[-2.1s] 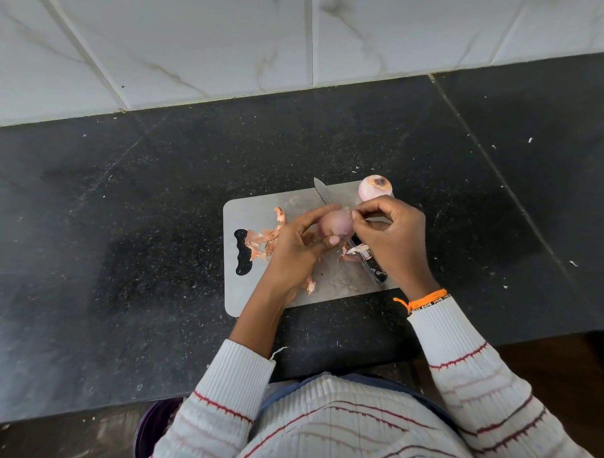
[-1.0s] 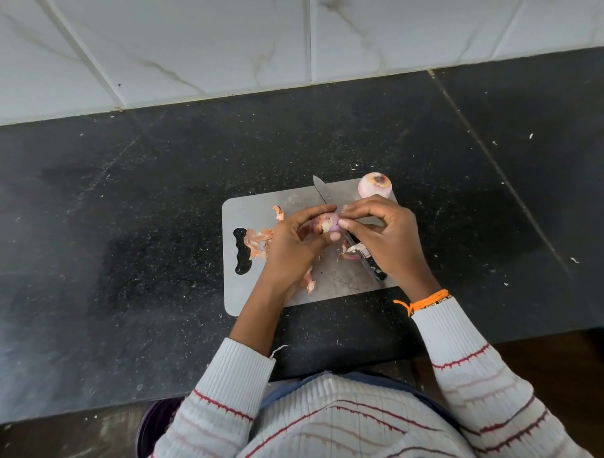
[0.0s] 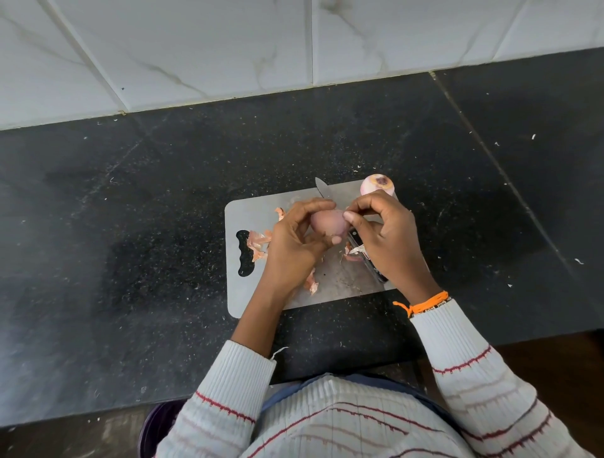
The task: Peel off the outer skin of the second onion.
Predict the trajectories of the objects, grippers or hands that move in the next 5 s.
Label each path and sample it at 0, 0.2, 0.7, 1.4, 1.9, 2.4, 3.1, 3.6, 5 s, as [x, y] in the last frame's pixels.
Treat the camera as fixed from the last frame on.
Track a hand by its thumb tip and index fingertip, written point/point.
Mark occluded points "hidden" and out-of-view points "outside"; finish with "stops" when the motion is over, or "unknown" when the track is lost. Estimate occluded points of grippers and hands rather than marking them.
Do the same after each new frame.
pink-purple onion: [329, 223] [332, 223] [329, 220] [338, 220] [343, 218] [341, 221] [338, 225] [340, 224] [340, 215]
left hand: [341, 241]/[333, 207] [343, 243]/[335, 210] [343, 242]/[333, 210] [342, 241]/[337, 201] [333, 231]/[331, 202] [343, 237]/[333, 210] [327, 232]/[329, 213] [339, 238]/[330, 209] [323, 227]/[329, 201]
right hand: [348, 212]/[348, 211] [354, 213]/[355, 212] [341, 219]/[332, 198] [341, 223]/[342, 202] [348, 219]/[349, 199] [341, 226]/[346, 204] [336, 231]/[345, 207] [346, 233]/[347, 207] [347, 218]/[342, 197]

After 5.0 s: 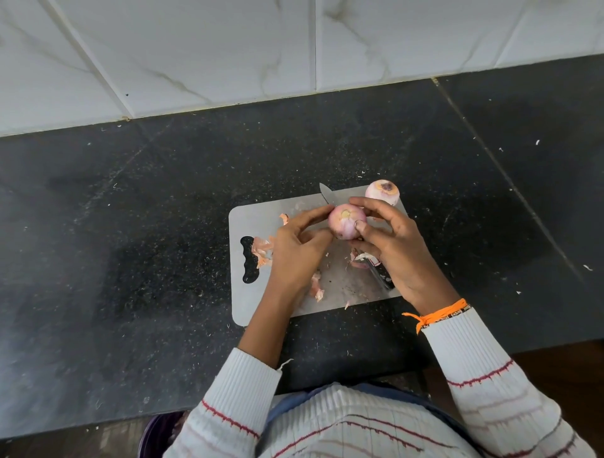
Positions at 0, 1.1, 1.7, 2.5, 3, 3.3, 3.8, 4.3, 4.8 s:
pink-purple onion: [346, 221] [346, 221] [335, 234] [344, 239] [333, 236] [336, 238] [336, 241] [343, 236] [343, 239]
left hand: [329, 234]/[335, 207] [351, 236]/[339, 206] [344, 241]/[332, 222] [355, 252]/[353, 219] [345, 248]/[338, 223] [345, 247]/[338, 224] [345, 249]/[339, 228] [339, 238]/[342, 230] [340, 242]/[340, 226]
right hand: [354, 225]/[349, 203] [364, 219]/[355, 212] [350, 230]/[345, 220] [376, 210]/[370, 210] [348, 228]/[343, 217] [352, 232]/[347, 225] [352, 236]/[347, 223] [384, 230]/[370, 236] [354, 229]/[353, 219]

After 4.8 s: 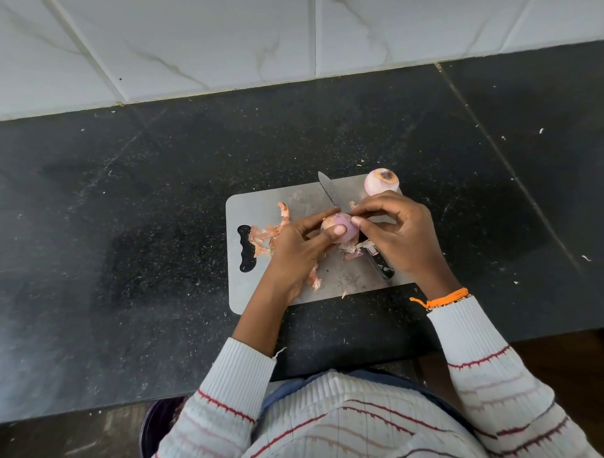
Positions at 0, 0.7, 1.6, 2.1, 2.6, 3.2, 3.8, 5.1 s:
left hand: [338, 231]/[338, 215] [347, 235]/[334, 209] [338, 227]/[333, 210] [345, 228]/[337, 212] [346, 229]/[341, 212] [348, 231]/[341, 215] [347, 232]/[340, 217] [354, 241]/[336, 211]

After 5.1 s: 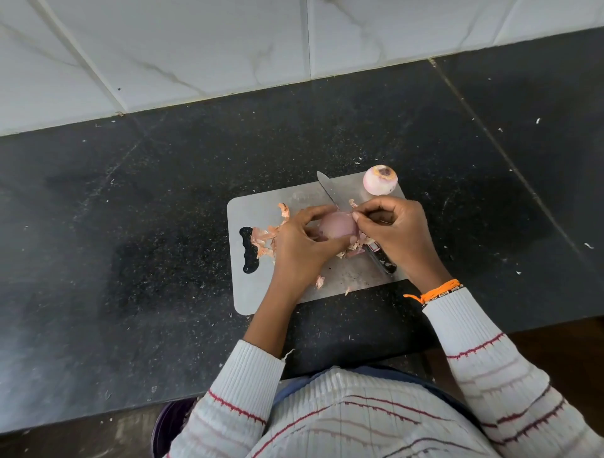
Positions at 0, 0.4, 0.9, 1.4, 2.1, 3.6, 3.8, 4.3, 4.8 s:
pink-purple onion: [338, 227] [335, 221] [335, 224] [334, 221] [334, 220] [341, 217] [333, 219] [333, 222] [333, 215]
left hand: [354, 238]/[335, 208] [345, 241]/[332, 207] [351, 240]/[335, 206] [350, 243]/[330, 204] [354, 237]/[330, 202] [328, 210]/[345, 211] [316, 205]/[344, 214] [317, 207]/[346, 216] [328, 216]/[337, 209]
right hand: [355, 216]/[353, 209] [367, 216]/[361, 206] [349, 205]/[350, 208] [365, 210]/[354, 207] [356, 214]/[351, 207] [368, 209]/[371, 207] [356, 210]/[350, 203] [340, 221]/[342, 214] [343, 206]/[345, 201]

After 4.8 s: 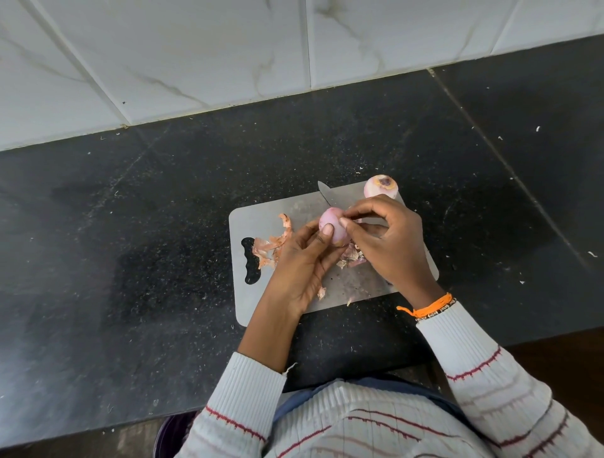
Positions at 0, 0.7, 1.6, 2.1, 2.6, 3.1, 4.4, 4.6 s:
left hand: [329, 227]/[338, 220] [330, 228]/[338, 225] [332, 232]/[335, 231] [338, 234]/[337, 232] [342, 242]/[339, 222] [347, 251]/[334, 217] [342, 247]/[329, 219] [342, 248]/[327, 217]
right hand: [344, 217]/[345, 213] [344, 222]/[342, 212] [348, 220]/[343, 217] [347, 223]/[350, 220] [362, 206]/[354, 212] [345, 220]/[348, 215] [354, 224]/[354, 221] [367, 215]/[352, 214]

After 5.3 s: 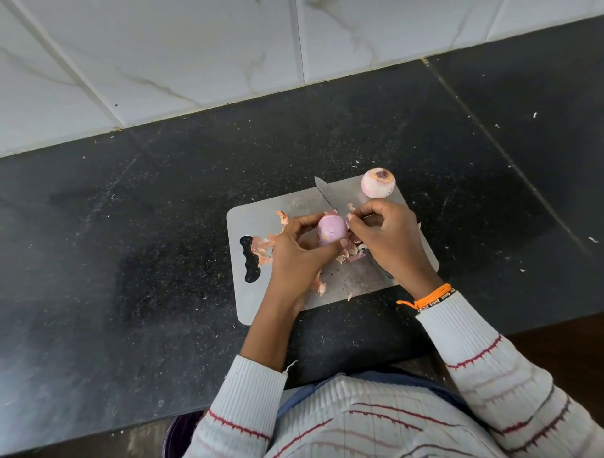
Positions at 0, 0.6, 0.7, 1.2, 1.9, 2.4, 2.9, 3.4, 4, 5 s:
left hand: [345, 243]/[325, 218] [339, 240]/[325, 220] [330, 237]/[322, 214] [338, 251]/[329, 216] [342, 257]/[330, 227] [344, 256]/[332, 227] [339, 241]/[326, 212] [341, 236]/[335, 217] [320, 224]/[336, 223] [345, 243]/[334, 216]
right hand: [351, 216]/[351, 217] [352, 229]/[357, 229] [350, 225]/[352, 222] [339, 222]/[335, 213] [339, 237]/[337, 215] [351, 232]/[342, 219] [338, 222]/[339, 214] [345, 215]/[344, 213] [351, 223]/[351, 221] [346, 224]/[343, 206]

